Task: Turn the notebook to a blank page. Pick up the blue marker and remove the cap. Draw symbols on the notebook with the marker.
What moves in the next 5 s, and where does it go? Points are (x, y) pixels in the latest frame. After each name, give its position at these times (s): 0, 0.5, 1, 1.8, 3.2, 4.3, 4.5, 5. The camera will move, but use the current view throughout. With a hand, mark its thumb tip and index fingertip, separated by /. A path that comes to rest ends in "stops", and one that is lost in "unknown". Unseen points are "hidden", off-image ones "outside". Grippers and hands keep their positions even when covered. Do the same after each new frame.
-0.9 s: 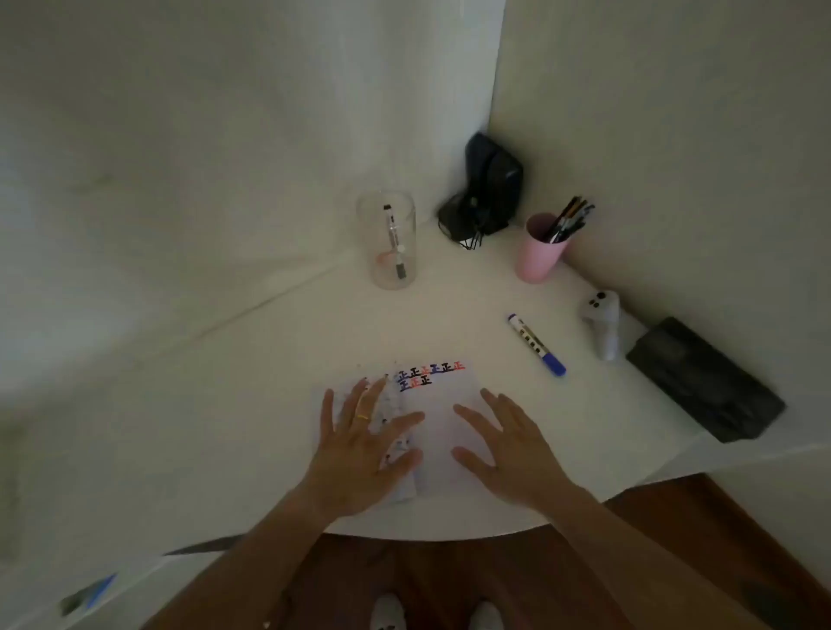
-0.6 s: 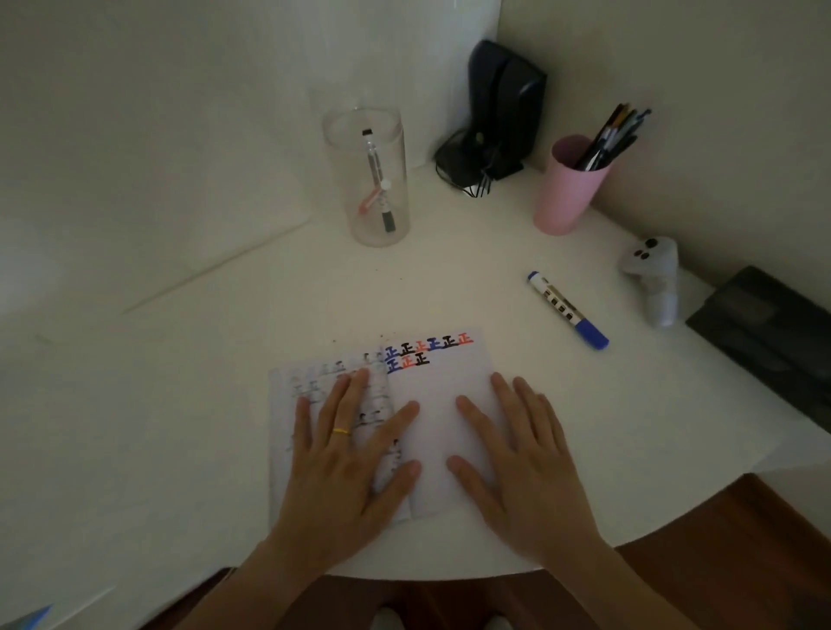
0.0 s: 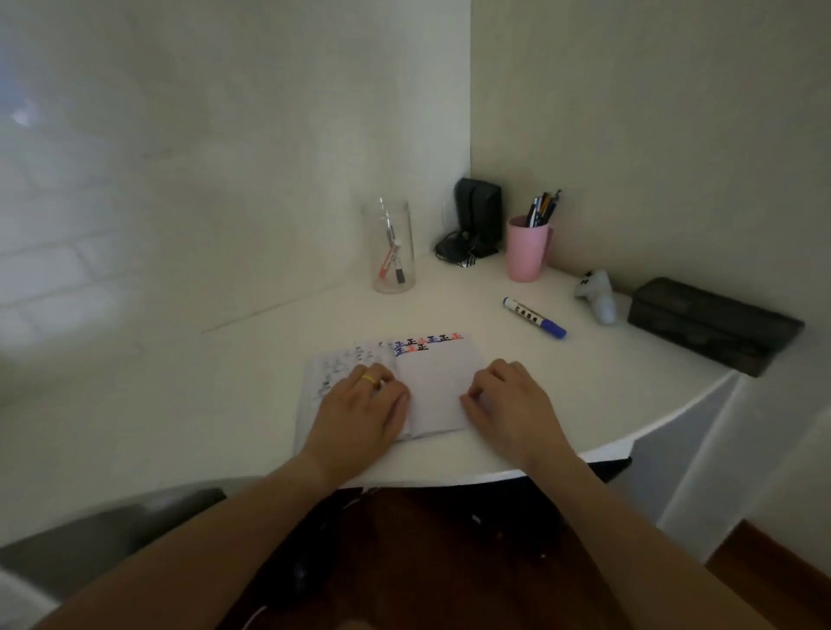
white marker with blue end: (531, 316) (531, 316) (520, 309) (435, 315) (435, 290) (466, 315) stops
blue marker cap: (553, 329) (553, 329) (513, 334) (445, 343) (405, 308) (389, 334) stops
left hand: (398, 396)/(395, 400) (424, 421)/(418, 381) (423, 374)/(412, 335) (409, 340)/(388, 334) (401, 304)/(389, 323) (394, 332)/(397, 335) stops
right hand: (468, 399)/(479, 402) (463, 389)/(464, 380) (510, 325)/(505, 305) (420, 302)/(415, 309) (412, 285)/(408, 304) (433, 327)/(434, 325) stops

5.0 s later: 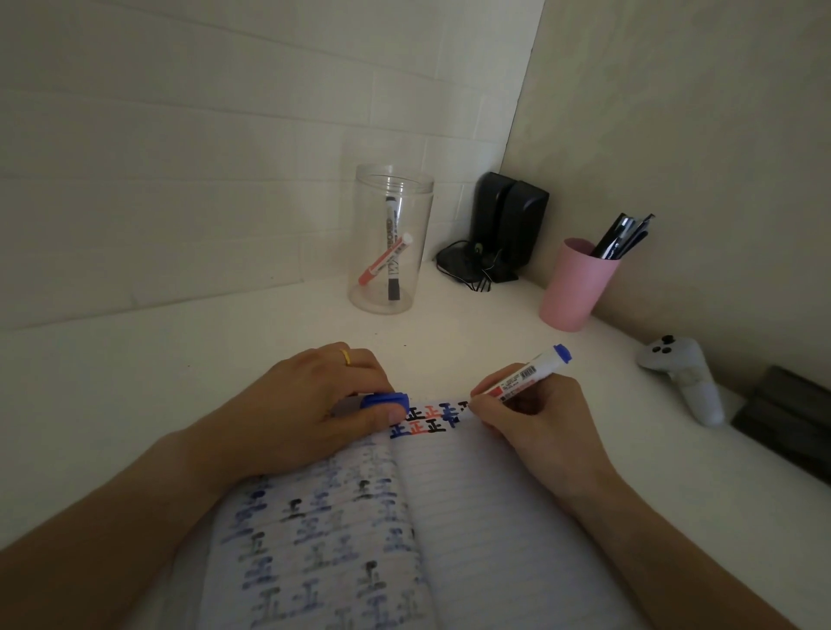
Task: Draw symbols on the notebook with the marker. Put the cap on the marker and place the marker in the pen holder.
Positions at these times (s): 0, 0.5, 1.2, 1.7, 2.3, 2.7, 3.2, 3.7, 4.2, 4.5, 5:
white marker with blue end: (522, 379) (513, 383) (523, 376) (512, 328) (477, 354) (457, 367) (464, 370) (452, 390) (452, 151) (405, 155) (384, 263)
blue marker cap: (384, 403) (384, 403) (385, 401) (376, 401) (369, 356) (382, 365) (380, 363) (464, 335) (507, 97) (429, 121) (394, 225)
left hand: (403, 406)/(402, 407) (404, 405)/(402, 407) (403, 405)/(402, 406) (401, 402)/(398, 404) (374, 368)/(381, 341) (387, 374)/(397, 351) (393, 347)/(400, 368) (383, 370)/(391, 332) (356, 372)/(362, 363) stops
right hand: (476, 401)/(475, 403) (471, 403)/(470, 405) (476, 402)/(478, 409) (471, 337)/(474, 335) (464, 349)/(459, 341) (444, 365)/(438, 355) (451, 380)/(441, 356) (457, 371)/(467, 309) (461, 142)/(520, 78) (417, 128)/(432, 100) (410, 150)/(410, 158)

